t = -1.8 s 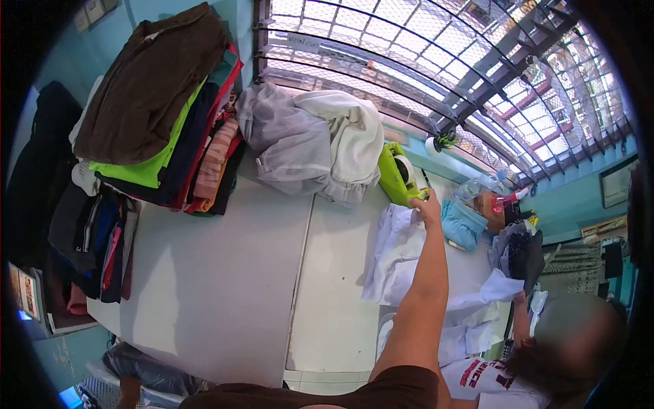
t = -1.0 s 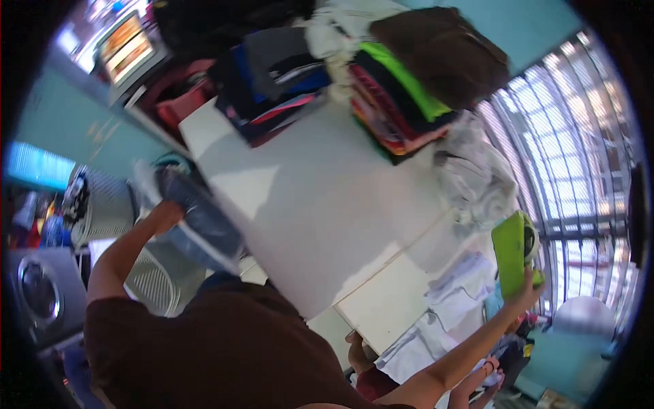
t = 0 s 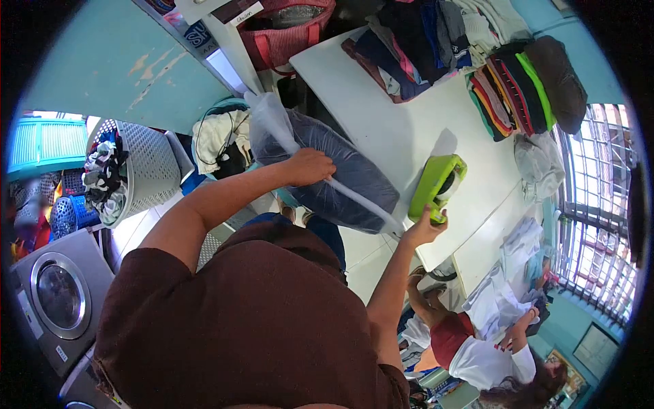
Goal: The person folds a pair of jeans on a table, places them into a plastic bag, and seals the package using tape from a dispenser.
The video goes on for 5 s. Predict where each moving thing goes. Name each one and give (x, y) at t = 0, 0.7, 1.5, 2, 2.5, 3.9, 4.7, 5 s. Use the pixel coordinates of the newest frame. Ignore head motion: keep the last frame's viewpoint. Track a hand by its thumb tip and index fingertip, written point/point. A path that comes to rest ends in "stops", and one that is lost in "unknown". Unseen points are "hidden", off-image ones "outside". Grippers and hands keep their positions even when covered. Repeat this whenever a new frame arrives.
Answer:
left hand: (327, 180)/(325, 174) (326, 180)/(324, 174) (271, 139)/(268, 129) (292, 101)/(297, 94) (323, 174)/(322, 169) stops
right hand: (430, 206)/(444, 212) (339, 191)/(346, 178) (334, 182)/(337, 182) (333, 182)/(338, 181) (337, 186)/(338, 183) (434, 193)/(437, 198) (424, 220)/(423, 218) (419, 224)/(417, 225)

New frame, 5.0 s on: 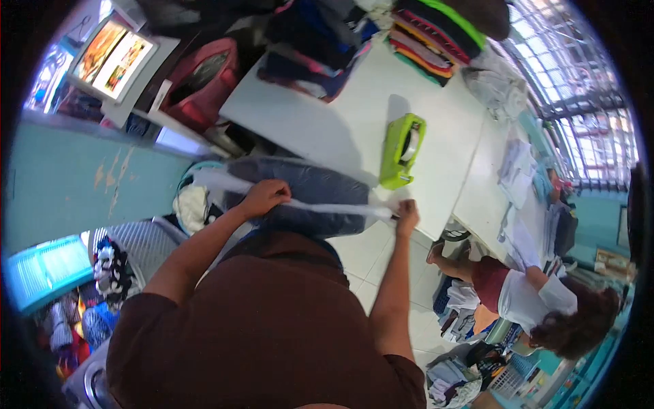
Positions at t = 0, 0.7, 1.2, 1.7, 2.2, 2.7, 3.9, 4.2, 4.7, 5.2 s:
left hand: (288, 200)/(286, 196) (287, 200)/(285, 195) (288, 198)/(286, 186) (287, 210)/(287, 184) (284, 209)/(288, 180) (342, 173)/(345, 164) (411, 176)/(392, 148) (361, 169)/(358, 170) (293, 192)/(300, 178) (298, 196)/(310, 176)
right hand: (402, 202)/(401, 204) (296, 204)/(298, 198) (293, 207)/(296, 194) (301, 195)/(299, 184) (306, 196)/(308, 154) (427, 173)/(421, 178) (402, 213)/(404, 217) (373, 205)/(374, 208) (299, 210)/(303, 210) (302, 213)/(320, 200)

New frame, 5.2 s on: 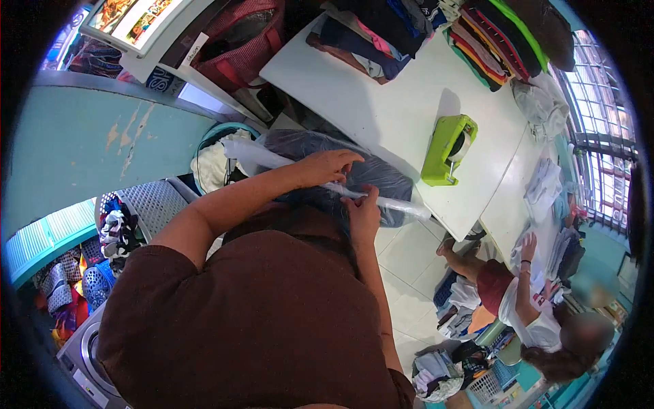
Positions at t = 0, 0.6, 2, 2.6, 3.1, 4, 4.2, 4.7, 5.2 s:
clear plastic bag of folded jeans: (333, 180) (334, 178) (340, 174) (337, 172) (339, 171) (331, 166) (330, 165) (334, 167) (337, 169)
left hand: (345, 181)/(361, 162) (337, 176)/(351, 139) (416, 215)/(428, 197) (403, 220)/(408, 208) (402, 215)/(400, 211) (412, 214)/(412, 209) stops
right hand: (345, 200)/(366, 188) (353, 211)/(368, 213) (416, 212)/(414, 212) (421, 207)/(418, 215) (419, 224)/(429, 209) (416, 215)/(418, 227) (417, 217)/(419, 226) (415, 224)/(422, 210) (418, 219)/(419, 218)

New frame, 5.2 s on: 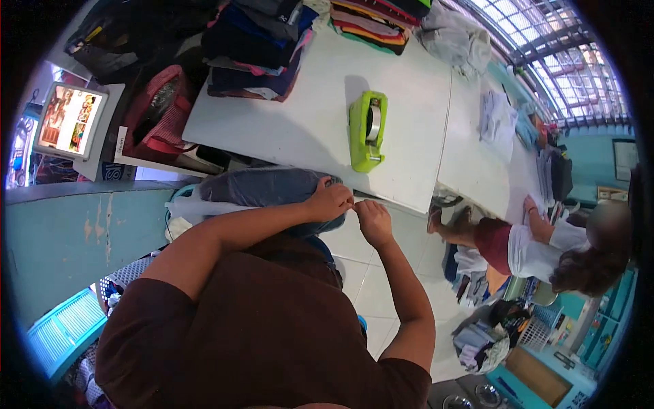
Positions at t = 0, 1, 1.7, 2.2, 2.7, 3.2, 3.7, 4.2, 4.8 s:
clear plastic bag of folded jeans: (270, 194) (274, 195) (277, 220) (270, 202) (267, 198) (271, 196) (264, 197) stops
left hand: (348, 208)/(347, 206) (339, 199)/(336, 207) (338, 208)/(341, 203) (331, 198)/(331, 195) (320, 205)/(318, 204) (320, 206)/(323, 201) (318, 207)/(320, 197) stops
right hand: (356, 209)/(358, 208) (353, 214)/(347, 222) (323, 218)/(325, 210) (336, 216)/(332, 205) (331, 213)/(330, 206) (336, 204)/(336, 200) (375, 145)/(375, 149) (380, 178)/(374, 178) (391, 187)/(394, 187)

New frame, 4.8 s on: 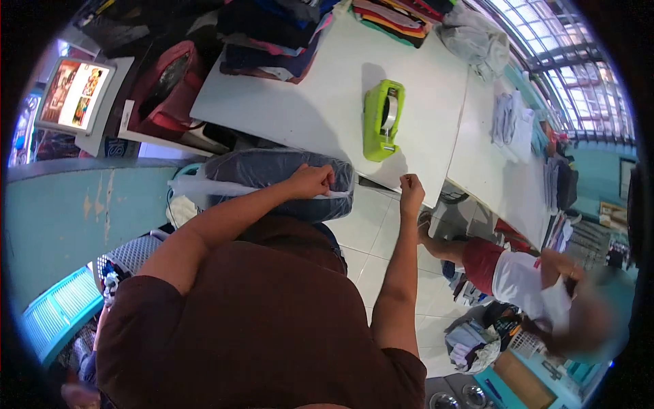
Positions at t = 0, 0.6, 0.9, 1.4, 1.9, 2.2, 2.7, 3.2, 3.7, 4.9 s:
left hand: (329, 194)/(329, 182) (328, 194)/(328, 181) (328, 193)/(328, 179) (325, 205)/(333, 177) (324, 199)/(336, 169) (329, 174)/(339, 155) (388, 131)/(380, 144) (393, 143)/(376, 139) (377, 141)/(366, 116) (318, 216)/(338, 187)
right hand: (402, 178)/(405, 179) (342, 198)/(341, 190) (336, 198)/(336, 184) (345, 191)/(343, 178) (345, 183)/(358, 170) (366, 180)/(366, 176) (392, 131)/(390, 136) (392, 164)/(389, 169) (391, 183)/(391, 185) (347, 196)/(359, 190)

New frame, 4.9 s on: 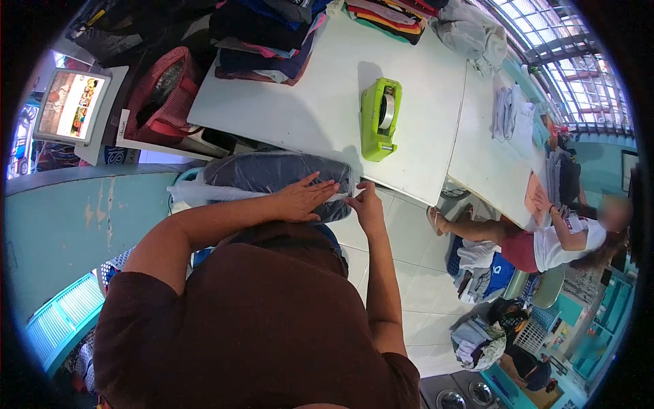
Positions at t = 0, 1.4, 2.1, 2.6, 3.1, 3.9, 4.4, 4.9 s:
clear plastic bag of folded jeans: (278, 184) (231, 195) (239, 191) (237, 193) stops
left hand: (317, 219)/(336, 189) (192, 198)/(187, 196) (192, 196)/(195, 197) (193, 200)/(197, 208) (190, 202)/(191, 193) (184, 204)/(182, 194) (194, 206)/(196, 210) (185, 206)/(184, 194)
right hand: (346, 198)/(358, 191) (177, 162)/(178, 158) (201, 194)/(196, 182) (195, 204)/(195, 196) (199, 196)/(204, 197) (197, 196)/(196, 189) (192, 201)/(188, 196) (197, 198)/(201, 198)

